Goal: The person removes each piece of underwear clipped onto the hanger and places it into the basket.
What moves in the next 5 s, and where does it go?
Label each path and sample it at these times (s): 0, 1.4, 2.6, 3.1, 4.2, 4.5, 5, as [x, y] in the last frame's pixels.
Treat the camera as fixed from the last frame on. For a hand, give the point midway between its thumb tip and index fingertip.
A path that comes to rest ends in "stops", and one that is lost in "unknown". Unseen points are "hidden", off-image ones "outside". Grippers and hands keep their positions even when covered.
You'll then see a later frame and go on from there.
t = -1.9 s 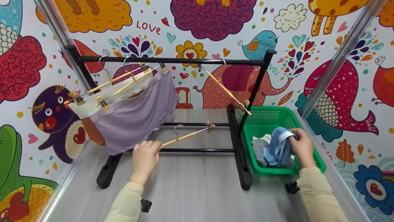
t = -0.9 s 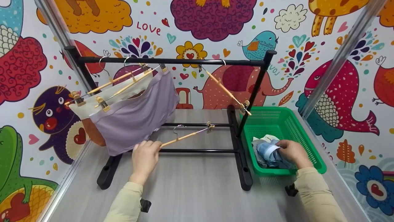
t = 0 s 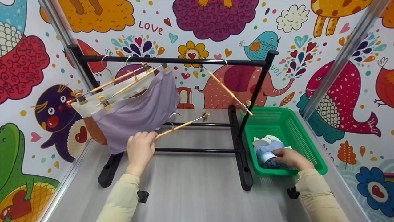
light blue underwear: [270, 154] [266, 154] [278, 154] stops
wooden clip hanger: [174, 129] [173, 118] [173, 105] [174, 101] [170, 87] [169, 82] [167, 78]
left hand: [156, 139] [155, 128] [155, 114] [157, 110] [152, 98] [152, 94] [151, 90]
right hand: [272, 160] [264, 147] [249, 138] [241, 139] [235, 142] [233, 142] [229, 144]

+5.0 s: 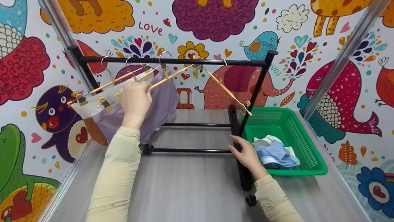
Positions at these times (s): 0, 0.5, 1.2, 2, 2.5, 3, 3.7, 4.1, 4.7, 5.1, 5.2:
lavender underwear: [151, 114] [151, 114] [151, 114] [151, 114] [151, 114] [151, 114] [138, 120] stops
left hand: [150, 90] [154, 93] [156, 94] [153, 92] [141, 86] [121, 86] [113, 98] [116, 101] [116, 101] [117, 99] [117, 98]
right hand: [229, 144] [222, 149] [216, 147] [210, 137] [206, 137] [203, 139] [199, 144] [197, 144] [193, 141] [192, 137] [192, 137]

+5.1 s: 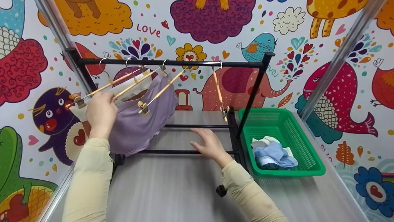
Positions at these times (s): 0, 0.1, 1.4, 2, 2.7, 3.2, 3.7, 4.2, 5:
wooden clip hanger: [136, 83] [136, 81] [164, 124] [176, 135] [188, 138] [200, 135] [201, 136] stops
lavender underwear: [138, 121] [138, 119] [164, 144] [172, 151] [184, 153] [195, 152] [198, 153] stops
left hand: [115, 101] [115, 100] [142, 135] [154, 143] [165, 142] [175, 138] [178, 139] stops
right hand: [190, 138] [190, 138] [201, 132] [208, 130] [221, 134] [235, 133] [236, 135] [234, 139] [234, 139]

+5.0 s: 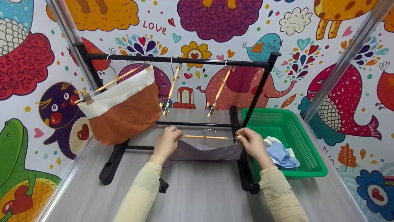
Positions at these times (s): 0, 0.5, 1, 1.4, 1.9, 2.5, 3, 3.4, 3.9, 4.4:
wooden clip hanger: [205, 137] [206, 135] [207, 135] [208, 135] [210, 136] [210, 138] [211, 139] [211, 139] stops
right hand: [237, 138] [238, 136] [238, 134] [238, 132] [228, 135] [225, 140] [226, 143] [227, 143] stops

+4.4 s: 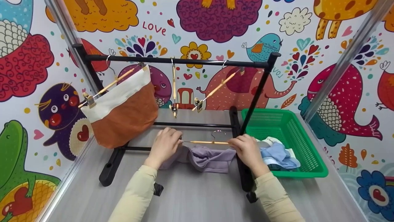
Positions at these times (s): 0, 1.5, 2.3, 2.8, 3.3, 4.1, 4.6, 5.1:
wooden clip hanger: [213, 142] [213, 140] [214, 140] [210, 141] [210, 142] [208, 143] [207, 143] [203, 141]
left hand: [181, 140] [181, 137] [184, 136] [192, 139] [194, 144] [193, 145] [191, 145] [187, 145]
right hand: [229, 146] [228, 144] [229, 144] [226, 145] [226, 146] [224, 146] [223, 146] [220, 146]

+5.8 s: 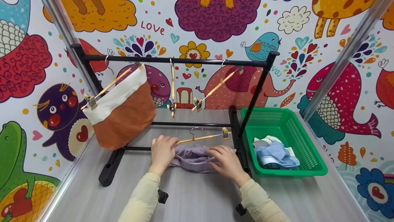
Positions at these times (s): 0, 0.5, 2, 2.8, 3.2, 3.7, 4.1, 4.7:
wooden clip hanger: [194, 139] [190, 140] [187, 144] [186, 145] [182, 145] [181, 146] [180, 147] [180, 150]
lavender underwear: [196, 159] [196, 159] [198, 159] [199, 159] [197, 158] [207, 155] [226, 147] [247, 133]
left hand: [178, 145] [174, 147] [171, 151] [171, 152] [166, 153] [166, 153] [166, 155] [165, 158]
right hand: [208, 159] [204, 165] [209, 171] [211, 171] [216, 160] [226, 145] [237, 132] [262, 115]

